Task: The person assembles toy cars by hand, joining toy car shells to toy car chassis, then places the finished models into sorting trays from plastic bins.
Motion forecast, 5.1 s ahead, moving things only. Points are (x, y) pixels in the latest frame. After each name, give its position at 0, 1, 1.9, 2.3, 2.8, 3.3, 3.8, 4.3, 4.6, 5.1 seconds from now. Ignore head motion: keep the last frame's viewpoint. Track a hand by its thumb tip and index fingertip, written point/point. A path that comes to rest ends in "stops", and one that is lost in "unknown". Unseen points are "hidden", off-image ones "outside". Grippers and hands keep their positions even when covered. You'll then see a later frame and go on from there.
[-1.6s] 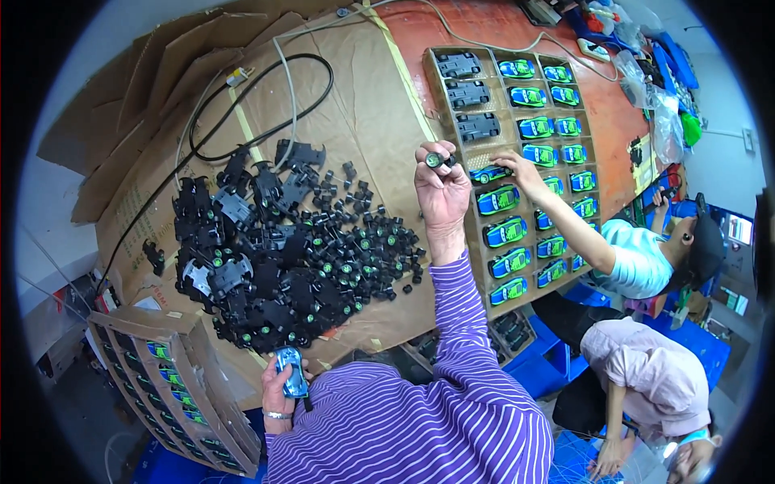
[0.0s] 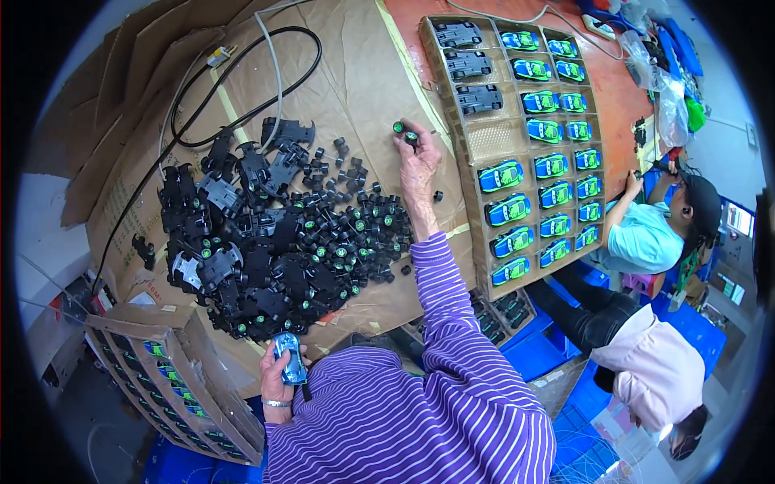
blue and green toy car shell: (289, 359) (290, 358) (293, 356) (293, 358) (292, 378) (288, 393) (302, 392) (298, 415) (294, 408) (280, 388)
axle with black and green wheels: (409, 138) (415, 159) (378, 222) (353, 311) (313, 361) (317, 372) (300, 396) (292, 405) (289, 396) (269, 373)
left hand: (287, 350)/(289, 340) (288, 349)/(289, 339) (288, 350)/(289, 330) (277, 347)/(294, 337) (281, 372)/(296, 353) (277, 391)/(289, 376) (308, 401)/(305, 382) (298, 412)/(303, 398) (288, 402)/(297, 392) (266, 378)/(280, 372)
right hand: (399, 139)/(405, 123) (424, 147)/(409, 140) (374, 231)/(375, 213) (354, 315)/(354, 307) (318, 365)/(317, 352) (324, 373)/(320, 364) (307, 394)/(297, 395) (300, 401)/(290, 406) (303, 405)/(299, 406) (327, 354)/(334, 345)

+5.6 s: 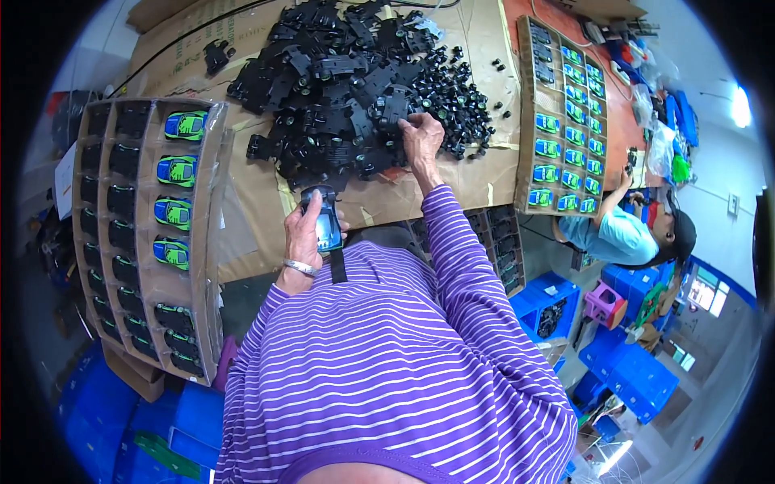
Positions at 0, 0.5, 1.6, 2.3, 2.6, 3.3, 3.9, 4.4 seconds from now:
blue and green toy car shell: (323, 219) (332, 212) (310, 225) (273, 245) (214, 267) (177, 286) stops
blue and green toy car shell: (171, 252) (171, 252) (171, 252) (171, 252) (171, 252) (171, 252) (173, 258) (311, 233)
black toy car chassis: (392, 111) (441, 182) (309, 221) (272, 243) (214, 266) (177, 286) stops
axle with black and green wheels: (318, 195) (328, 186) (302, 199) hidden hidden hidden hidden hidden
left hand: (317, 192)/(327, 201) (326, 184)/(335, 193) (305, 215)/(315, 196) (283, 242)/(269, 215) (215, 262)/(207, 247) (174, 282)/(162, 285) (171, 263)/(155, 249) (292, 242)/(284, 234)
right hand: (401, 121)/(412, 117) (446, 190)/(447, 188) (313, 250)/(333, 217) (266, 229)/(268, 212) (221, 251)/(218, 221) (284, 216)/(283, 206) (332, 208)/(330, 201) (308, 223)/(301, 223)

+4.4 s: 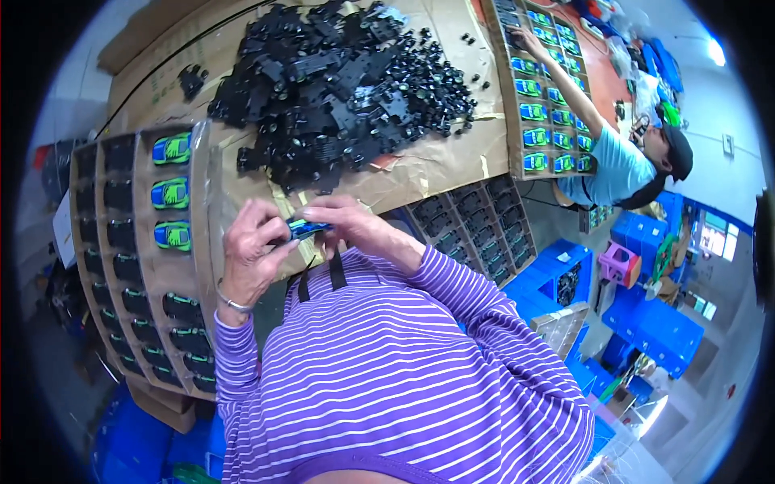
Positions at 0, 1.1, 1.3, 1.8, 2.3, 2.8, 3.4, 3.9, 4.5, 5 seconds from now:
blue and green toy car shell: (308, 227) (352, 202) (365, 195) (359, 205) (348, 221) (328, 225) (342, 224) (337, 228) (336, 224) (296, 232)
axle with black and green wheels: hidden (481, 132) (451, 138) (399, 186) (385, 212) (365, 215) (340, 207) (336, 202) (334, 200) (287, 211)
left hand: (290, 241)/(281, 233) (353, 188)/(358, 188) (364, 177)/(376, 168) (356, 182)/(376, 179) (341, 198)/(371, 200) (330, 208)/(345, 201) (349, 234)/(351, 192) (342, 210)/(351, 199) (329, 199)/(343, 200) (284, 208)/(298, 209)
right hand: (304, 219)/(298, 222) (471, 132)/(481, 133) (452, 141)/(451, 135) (411, 186)/(399, 186) (399, 202)/(388, 205) (380, 206)/(372, 198) (346, 221)/(351, 202) (357, 208)/(366, 192) (351, 201)/(359, 191) (359, 148)/(366, 154)

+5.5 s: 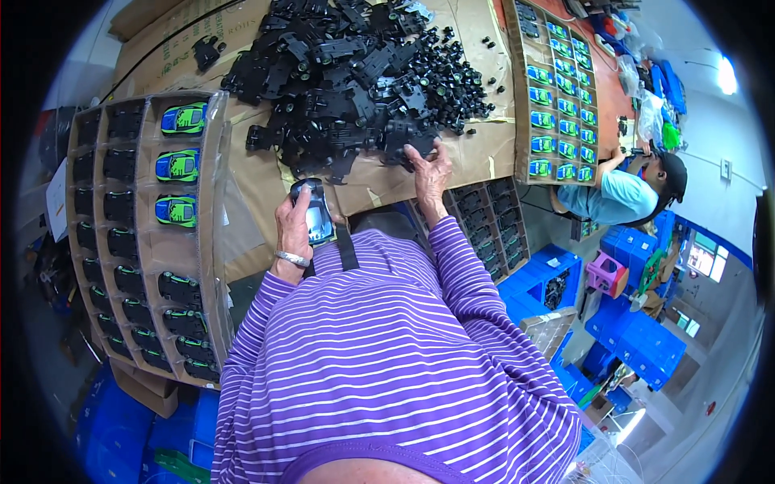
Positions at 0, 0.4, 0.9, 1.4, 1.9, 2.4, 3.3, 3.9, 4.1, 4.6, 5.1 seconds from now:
blue and green toy car shell: (314, 212) (319, 212) (326, 204) (338, 195) (340, 200) (339, 198) (342, 202) (348, 213) (356, 210) (346, 208) (166, 254)
black toy car chassis: (420, 145) (445, 155) (444, 154) (337, 191) (339, 197) (338, 196) (341, 199) (349, 212) (357, 208) (347, 206) (165, 254)
axle with black and green wheels: (306, 189) (314, 187) (318, 180) (326, 175) (328, 178) (328, 178) (333, 178) (348, 193) (359, 195) hidden hidden
left hand: (305, 185)/(316, 189) (311, 184)/(322, 188) (317, 179)/(332, 180) (323, 183)/(339, 168) (338, 191)/(341, 173) (337, 187)/(340, 172) (342, 196)/(339, 172) (355, 217)/(351, 185) (363, 222)/(351, 189) (341, 225)/(331, 202) (157, 255)/(163, 253)
right hand: (410, 148)/(426, 146) (437, 162)/(457, 157) (428, 167)/(448, 154) (333, 224)/(356, 174) (339, 235)/(353, 185) (337, 231)/(350, 185) (358, 195)/(359, 183) (356, 210)/(354, 203) (366, 208)/(360, 197) (352, 207)/(350, 190) (336, 185)/(331, 171)

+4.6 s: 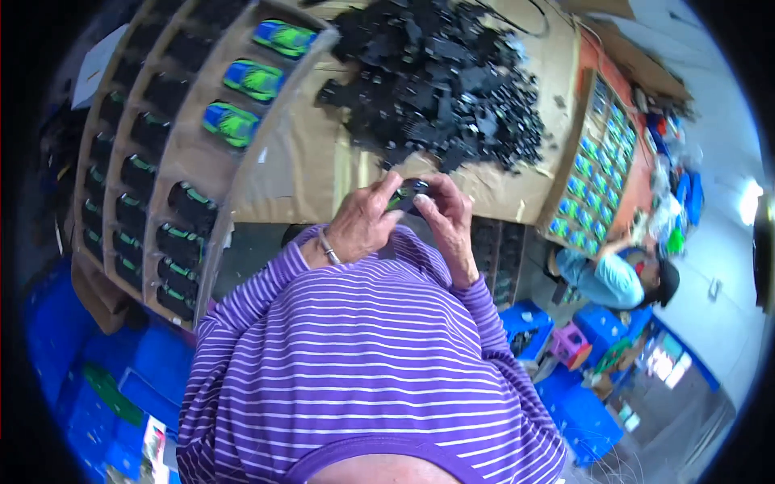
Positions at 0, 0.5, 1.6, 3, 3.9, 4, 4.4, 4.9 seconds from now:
blue and green toy car shell: (408, 196) (199, 161) hidden (210, 161) stops
blue and green toy car shell: (230, 123) (230, 123) (219, 121) (438, 187) (445, 197) (440, 196) (433, 198) (426, 198)
black toy car chassis: (411, 195) (198, 160) hidden (210, 161) stops
axle with black and green wheels: hidden hidden hidden (524, 182) (460, 203) (457, 202) (447, 177) (435, 174)
left hand: (400, 210)/(402, 184) (187, 158)/(194, 159) (211, 111)/(191, 108) (442, 176)/(443, 179) (451, 176)/(467, 178) (447, 175)/(462, 175) (443, 195)/(446, 183) (437, 173)/(437, 182)
right hand: (415, 198)/(418, 181) (404, 172)/(403, 157) (441, 194)/(443, 186) (519, 179)/(525, 181) (476, 208)/(467, 198) (473, 207)/(466, 197) (455, 189)/(468, 180) (443, 188)/(457, 181)

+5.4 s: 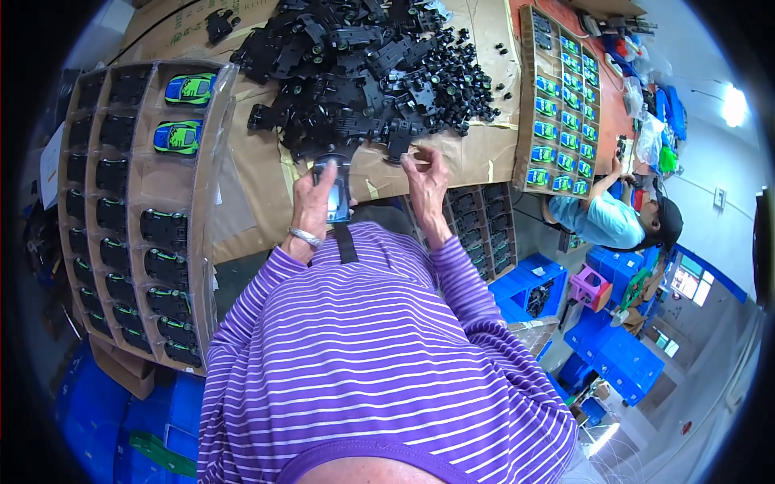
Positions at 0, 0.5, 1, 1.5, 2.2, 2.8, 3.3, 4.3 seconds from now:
blue and green toy car shell: (333, 190) (321, 194) (324, 193) (337, 181) (355, 178) (344, 180) (337, 180) (178, 176)
black toy car chassis: (397, 144) (405, 149) (444, 151) (453, 152) (354, 173) (343, 176) (336, 177) (179, 174)
axle with black and green wheels: (332, 165) (317, 169) (321, 167) (334, 155) (345, 153) (338, 156) hidden hidden
left hand: (333, 162)/(341, 171) (317, 166)/(326, 177) (323, 161)/(328, 173) (333, 157)/(344, 164) (350, 169)/(360, 157) (347, 174)/(354, 160) (340, 184)/(338, 161) (170, 180)/(150, 183)
right hand: (403, 158)/(419, 150) (409, 149)/(415, 142) (444, 155)/(445, 146) (440, 160)/(463, 160) (350, 203)/(377, 171) (357, 200)/(373, 167) (343, 175)/(352, 169) (339, 161)/(338, 152)

